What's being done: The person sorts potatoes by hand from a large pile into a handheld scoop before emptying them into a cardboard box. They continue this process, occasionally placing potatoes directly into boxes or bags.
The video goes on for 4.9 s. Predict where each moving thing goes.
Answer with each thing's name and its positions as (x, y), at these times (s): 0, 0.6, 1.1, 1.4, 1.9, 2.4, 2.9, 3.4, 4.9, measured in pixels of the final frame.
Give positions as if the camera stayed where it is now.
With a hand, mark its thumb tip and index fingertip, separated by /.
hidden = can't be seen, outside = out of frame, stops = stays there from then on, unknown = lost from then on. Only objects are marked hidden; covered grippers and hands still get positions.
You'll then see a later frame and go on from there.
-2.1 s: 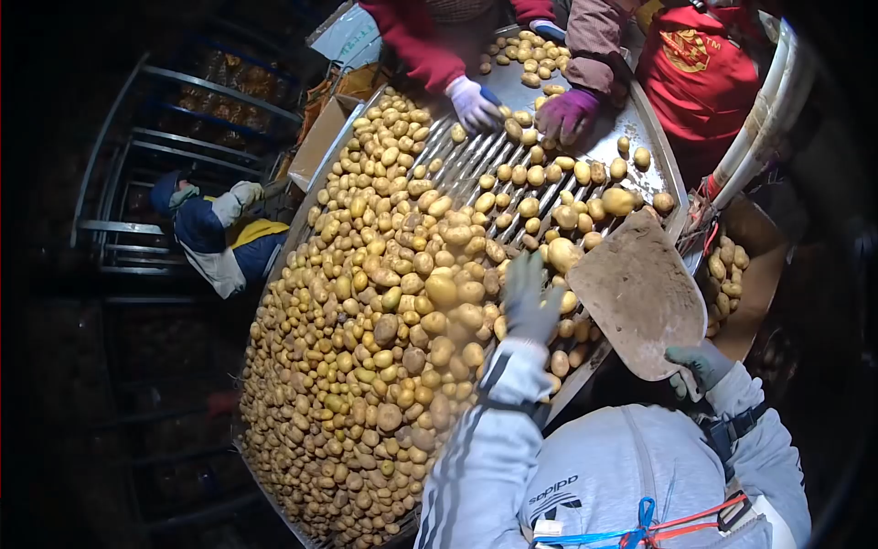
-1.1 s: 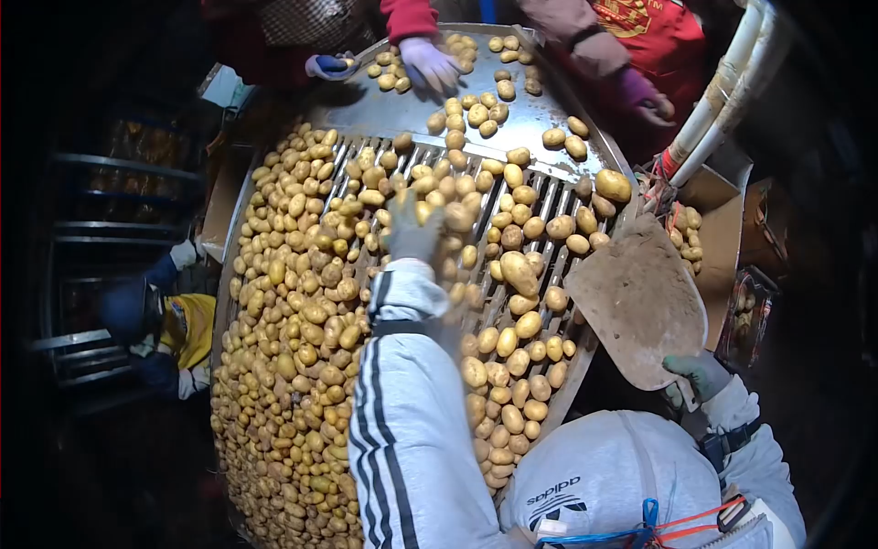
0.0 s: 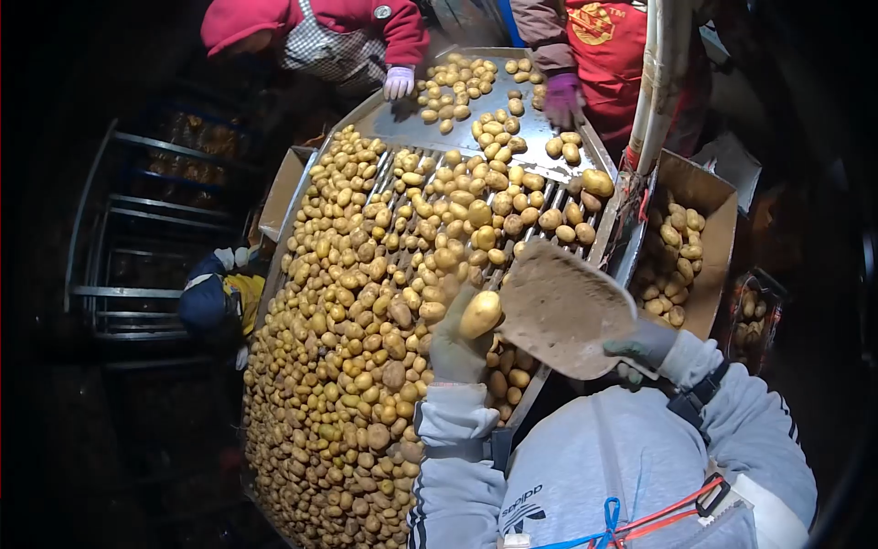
dirty plastic scoop: (565, 310) (461, 298) (430, 320) (419, 336) (410, 337) (484, 342) (437, 302) stops
large oblong yellow potato: (480, 314) (438, 369) (450, 337) (518, 354) (761, 324) hidden hidden hidden hidden
handful of potatoes: hidden hidden hidden hidden hidden hidden hidden (435, 417) (474, 438)
left hand: (465, 304)/(474, 286) (417, 350)/(438, 337) (425, 341)/(434, 321) (480, 350)/(476, 328) (469, 354)/(452, 325) (516, 398)/(529, 364) (438, 426)/(418, 410) (439, 422)/(433, 407) (425, 456)/(416, 435)
right hand: (606, 351)/(600, 352) (552, 205)/(553, 193) (474, 297)/(473, 291) (516, 336)/(504, 330) (769, 305)/(770, 299) (610, 293)/(597, 304) (552, 394)/(551, 399) (499, 402)/(500, 424) (462, 411)/(456, 426)

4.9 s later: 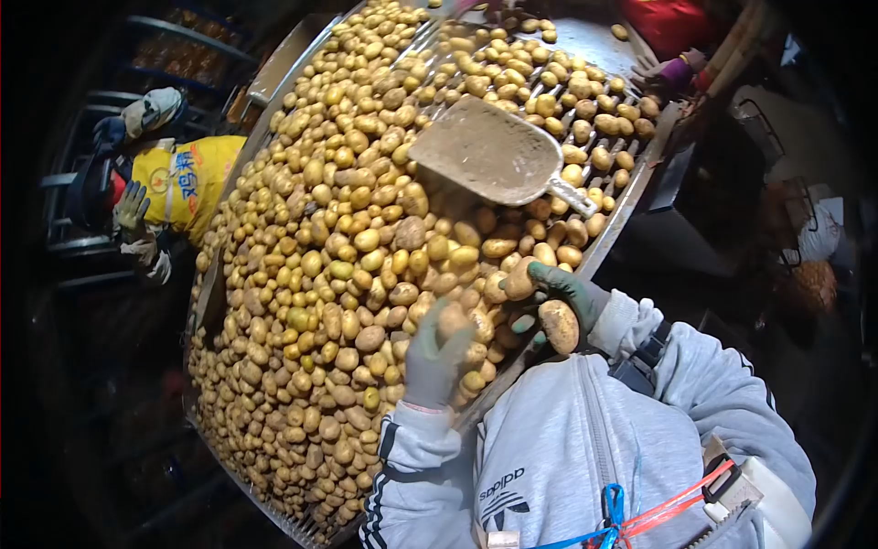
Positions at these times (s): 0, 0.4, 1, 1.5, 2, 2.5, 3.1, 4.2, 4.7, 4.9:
dirty plastic scoop: (487, 151) (487, 151) (487, 151) (487, 151) (456, 179) (307, 435) (318, 431) stops
handful of potatoes: (540, 307) (608, 280) (783, 300) hidden hidden hidden hidden hidden hidden hidden
handful of potatoes: hidden hidden hidden hidden hidden hidden hidden (540, 196) (573, 210) (602, 209)
left hand: (469, 334)/(453, 306) (588, 306)/(573, 265) (632, 254)/(627, 232) (566, 248)/(557, 244) (467, 242)/(475, 243) (340, 436)/(355, 426) (438, 226)/(406, 212) (439, 150)/(416, 142) (541, 190)/(524, 159) (552, 187)/(549, 164)
right hand: (536, 264)/(511, 294) (627, 231)/(590, 250) (795, 288)/(785, 281) (757, 262)/(746, 253) (696, 231)/(676, 234) (618, 250)/(604, 262) (551, 239)/(542, 247) (526, 166)/(516, 183) (553, 174)/(536, 187) (585, 208)/(569, 189)

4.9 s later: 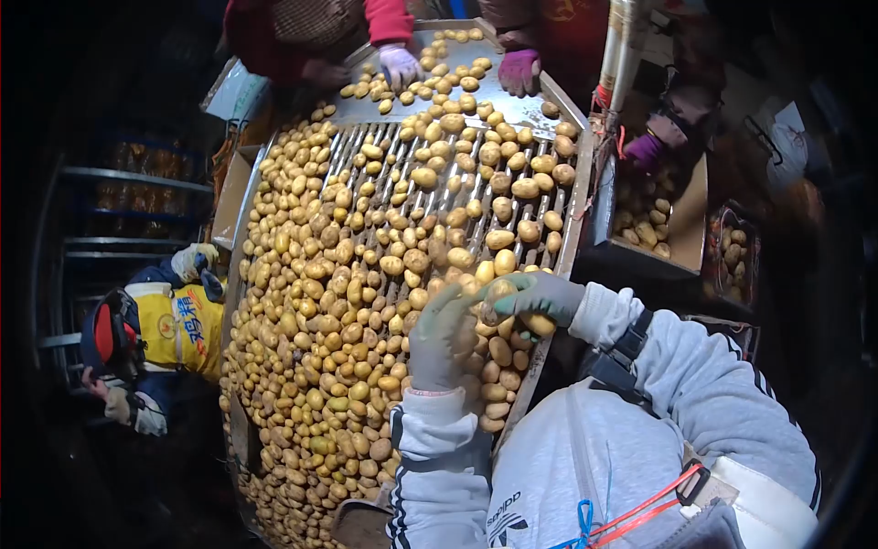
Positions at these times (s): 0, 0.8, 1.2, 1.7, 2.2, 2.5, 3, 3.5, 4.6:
handful of potatoes: (521, 313) (727, 295) (787, 251) (702, 304) (762, 272) hidden hidden hidden hidden
brown potato: hidden (589, 301) (622, 292) (689, 281) (759, 252) hidden hidden hidden hidden
left hand: (467, 315)/(461, 291) (590, 274)/(590, 266) (629, 286)/(631, 266) (694, 262)/(683, 258) (627, 294)/(621, 271) (488, 310)/(474, 295) (451, 317)/(409, 312) (338, 320)/(314, 324) (334, 349)/(334, 344)
right hand: (502, 322)/(486, 304) (737, 273)/(707, 276) (784, 227)/(771, 222) (703, 273)/(685, 282) (766, 244)/(752, 246) (747, 245)/(739, 242) (582, 259)/(570, 266) (498, 286)/(492, 293) (398, 324)/(400, 337)

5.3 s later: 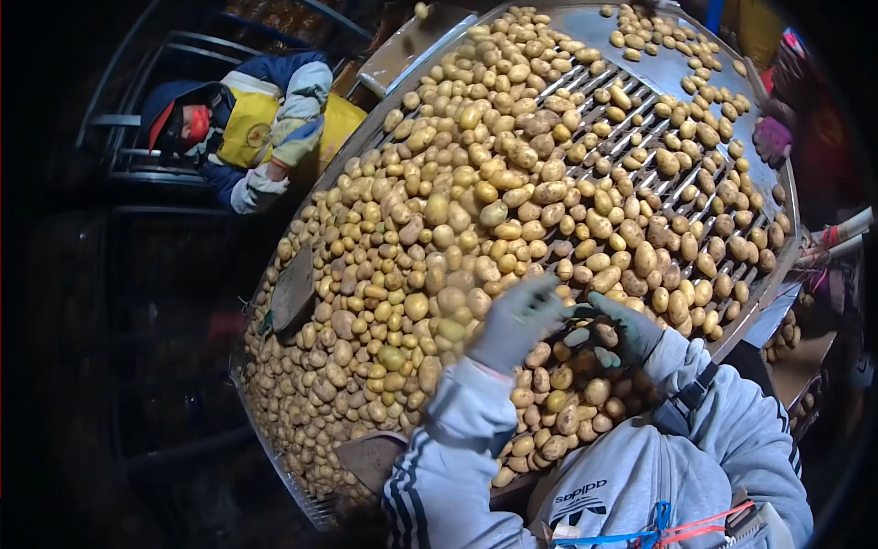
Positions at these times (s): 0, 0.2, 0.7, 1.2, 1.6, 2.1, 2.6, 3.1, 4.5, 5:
handful of potatoes: (601, 336) (604, 347) (606, 346) (600, 357) (592, 337) (596, 336) (604, 349) (613, 355) (686, 386) (702, 392)
left hand: (544, 297)/(537, 275) (484, 286)/(470, 271) (511, 293)/(499, 270) (421, 287)/(411, 272) (357, 279)/(348, 277) (341, 259)/(334, 253) (344, 270)/(335, 260) (346, 259)/(346, 254) (499, 324)/(497, 296) (594, 389)/(587, 364)
right hand: (594, 302)/(571, 319) (594, 330)/(575, 332) (599, 313)/(572, 332) (595, 350)/(585, 361) (592, 318)/(567, 343) (592, 321)/(577, 341) (602, 335)/(584, 351) (612, 338)/(591, 357) (691, 367)/(657, 374) (709, 371)/(679, 378)

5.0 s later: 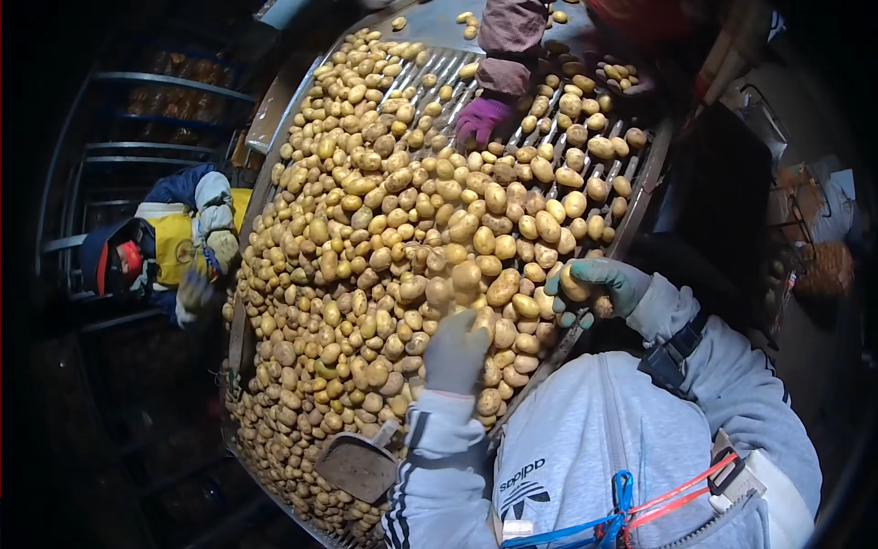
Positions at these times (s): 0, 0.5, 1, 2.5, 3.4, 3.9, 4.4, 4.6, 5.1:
handful of potatoes: (584, 291) (623, 294) (671, 294) (756, 366) hidden hidden hidden hidden hidden
large round brownish potato: (480, 324) (540, 315) (664, 287) (792, 324) (730, 288) (647, 281) (610, 294) (625, 289) (754, 280)
left hand: (479, 330)/(467, 311) (516, 307)/(529, 284) (649, 300)/(639, 257) (783, 323)/(771, 305) (714, 289)/(705, 268) (617, 271)/(614, 258) (598, 296)/(587, 269) (595, 279)/(596, 266) (477, 261)/(448, 243)
right hand: (576, 266)/(554, 287) (618, 265)/(592, 292) (671, 281)/(646, 277) (762, 354)/(753, 343) (708, 320)/(699, 292) (639, 313)/(625, 262) (600, 316)/(586, 265) (612, 313)/(602, 265) (741, 283)/(730, 274)

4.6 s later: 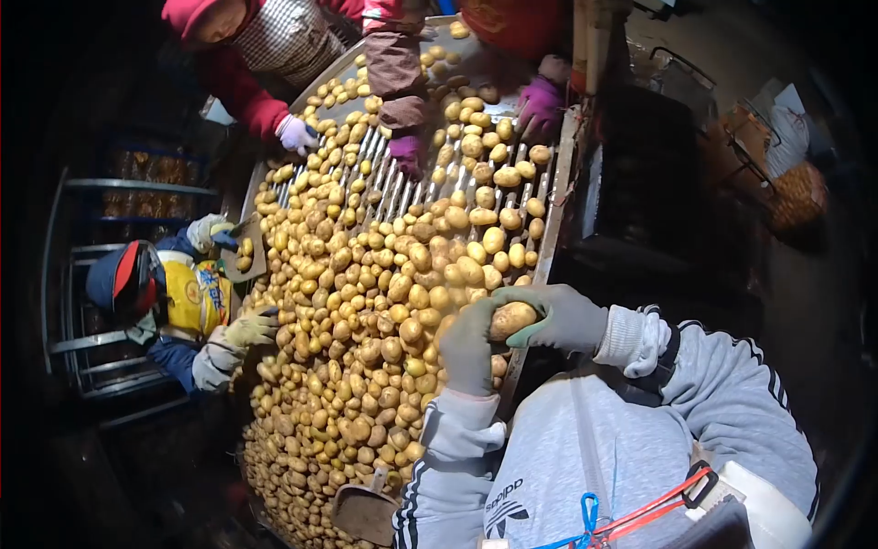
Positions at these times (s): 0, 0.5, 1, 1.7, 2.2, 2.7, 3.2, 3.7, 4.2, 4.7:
large round brownish potato: (512, 320) (679, 257) hidden hidden hidden hidden hidden hidden hidden hidden
handful of potatoes: hidden hidden hidden hidden (473, 296) (499, 315) (528, 318) (591, 305) (743, 267) hidden
left hand: (496, 314)/(499, 301) (414, 317)/(387, 307) (453, 294)/(422, 286) (379, 369)/(365, 362) (383, 335)/(359, 329) (399, 340)/(388, 323) (430, 323)/(419, 307) (572, 312)/(568, 276) (530, 306)/(525, 286) (419, 358)/(405, 344)
right hand: (515, 342)/(498, 300) (677, 263)/(668, 256) (713, 231)/(710, 218) (496, 296)/(487, 277) (463, 275)/(462, 287) (481, 303)/(473, 310) (509, 305)/(493, 311) (574, 280)/(551, 296) (747, 243)/(734, 241) (645, 210)/(634, 210)

